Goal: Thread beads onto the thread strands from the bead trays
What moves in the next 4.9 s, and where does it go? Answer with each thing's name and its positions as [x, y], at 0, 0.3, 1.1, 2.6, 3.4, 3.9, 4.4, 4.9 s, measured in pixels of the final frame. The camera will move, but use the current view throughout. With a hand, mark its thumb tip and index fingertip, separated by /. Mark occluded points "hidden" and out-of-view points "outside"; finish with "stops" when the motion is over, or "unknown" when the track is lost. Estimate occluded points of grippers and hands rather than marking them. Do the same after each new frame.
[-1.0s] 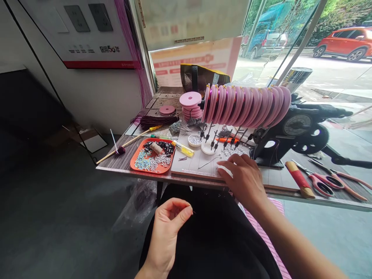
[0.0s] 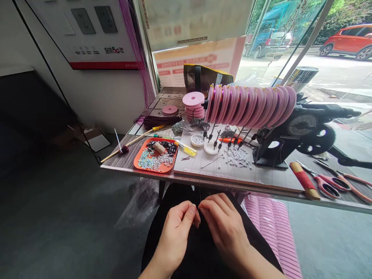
thin dark thread strand: [198, 208] [198, 210] [192, 214] [179, 191] [183, 192] [183, 197] stops
left hand: [198, 203]/[198, 224] [199, 206]/[198, 224] [186, 214]/[191, 218] [164, 166]/[168, 168] [163, 160]/[163, 165] [180, 196]/[173, 188] [178, 199]/[172, 189] [179, 203]/[177, 192]
right hand: [206, 207]/[200, 215] [205, 208]/[200, 218] [201, 211]/[197, 219] [185, 191]/[183, 197] [189, 192]/[188, 198] [190, 197]/[188, 204] [190, 197]/[188, 205] [188, 198]/[185, 205]

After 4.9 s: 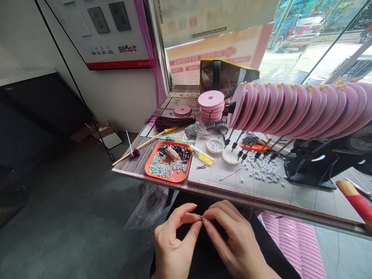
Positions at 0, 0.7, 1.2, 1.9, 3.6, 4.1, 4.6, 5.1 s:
thin dark thread strand: [202, 218] [208, 189] [208, 185] [239, 178] [240, 198] [239, 199] [237, 200] [234, 213]
left hand: [196, 221]/[194, 208] [202, 205]/[207, 194] [201, 206]/[205, 181] [193, 208]/[204, 184] [243, 205]/[235, 197] unknown
right hand: [208, 218]/[204, 227] [213, 183]/[213, 191] [212, 182]/[212, 191] [242, 183]/[252, 197] [247, 199]/[244, 207] [227, 202]/[223, 203] [241, 202]/[245, 214] [236, 210]/[240, 223]

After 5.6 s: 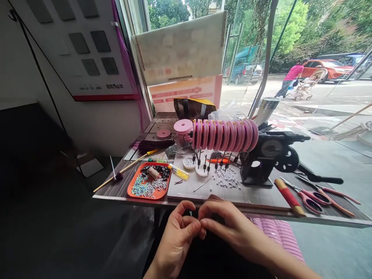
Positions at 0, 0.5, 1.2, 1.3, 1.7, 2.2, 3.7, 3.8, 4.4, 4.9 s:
thin dark thread strand: [200, 220] [203, 218] [203, 222] [203, 223] [198, 232] [202, 240] [204, 247] [205, 246] [204, 248] [217, 236]
left hand: [201, 221]/[195, 208] [204, 218]/[206, 227] [204, 221]/[202, 235] [204, 222]/[203, 234] [201, 233]/[202, 242] [205, 242]/[205, 253] [206, 251]/[204, 250] [206, 251]/[204, 250] [204, 253]/[202, 251] [221, 241]/[220, 243]
right hand: [200, 221]/[203, 231] [203, 215]/[208, 227] [205, 217]/[209, 226] [203, 217]/[208, 226] [215, 225]/[217, 230] [199, 235]/[203, 244] [203, 243]/[207, 250] [203, 243]/[207, 250] [202, 246]/[206, 255] [275, 237]/[275, 247]

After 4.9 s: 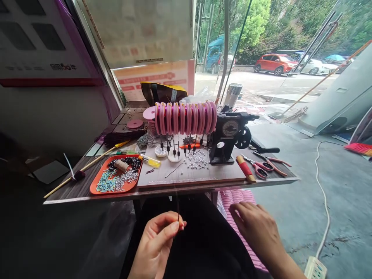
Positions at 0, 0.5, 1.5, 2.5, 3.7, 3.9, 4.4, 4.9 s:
thin dark thread strand: [178, 217] [190, 201] [203, 203] [195, 197] [186, 184] [190, 183] [200, 199] [209, 202]
left hand: [181, 221]/[181, 223] [194, 203]/[192, 202] [204, 205]/[204, 205] [198, 198]/[201, 206] [189, 194]/[195, 193] [192, 195]/[199, 195] [201, 200]/[202, 203] [208, 205]/[206, 201]
right hand: [231, 206]/[232, 213] [209, 227]/[203, 213] [210, 196]/[207, 178] [200, 200]/[197, 208] [185, 177]/[186, 184] [186, 178]/[186, 183] [207, 197]/[201, 204] [212, 218]/[207, 217]

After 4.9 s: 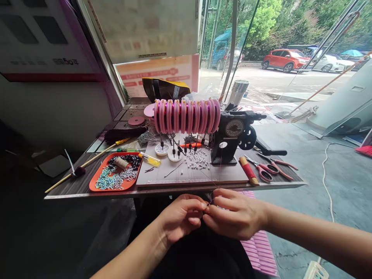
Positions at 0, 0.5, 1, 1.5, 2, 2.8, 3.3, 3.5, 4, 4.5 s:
thin dark thread strand: [208, 205] [204, 202] [198, 193] [199, 187] [201, 200] [195, 199] [197, 200] [192, 193] [195, 201] [189, 192]
left hand: [207, 209]/[205, 205] [205, 204]/[204, 206] [203, 194]/[201, 201] [195, 199]/[205, 200] [200, 202]/[198, 204] [198, 202]/[196, 201] [199, 204]/[196, 206] [194, 197]/[199, 201] [196, 201]/[196, 204] [191, 198]/[199, 198]
right hand: [211, 222]/[205, 221] [209, 220]/[211, 231] [202, 187]/[201, 192] [196, 175]/[202, 182] [203, 219]/[197, 220] [200, 214]/[195, 212] [197, 219]/[194, 223] [193, 195]/[193, 200] [200, 207]/[196, 210] [190, 192]/[192, 197]

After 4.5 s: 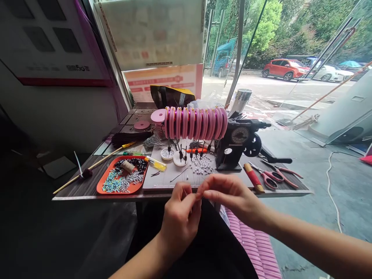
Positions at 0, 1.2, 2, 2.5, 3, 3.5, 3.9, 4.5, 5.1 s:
thin dark thread strand: [199, 197] [201, 208] [197, 195] [204, 209] [201, 207] [204, 208] stops
left hand: [200, 202]/[207, 203] [205, 208]/[205, 212] [197, 202]/[203, 201] [204, 211]/[204, 214] [205, 210]/[202, 211] [205, 208]/[202, 212] [206, 208]/[203, 214] [206, 209]/[206, 214] [210, 208]/[208, 213]
right hand: [201, 196]/[202, 202] [204, 220]/[204, 231] [198, 189]/[201, 193] [208, 217]/[206, 223] [204, 225]/[198, 228] [209, 209]/[206, 214] [209, 207]/[210, 218] [212, 210]/[206, 213] [203, 206]/[204, 212]

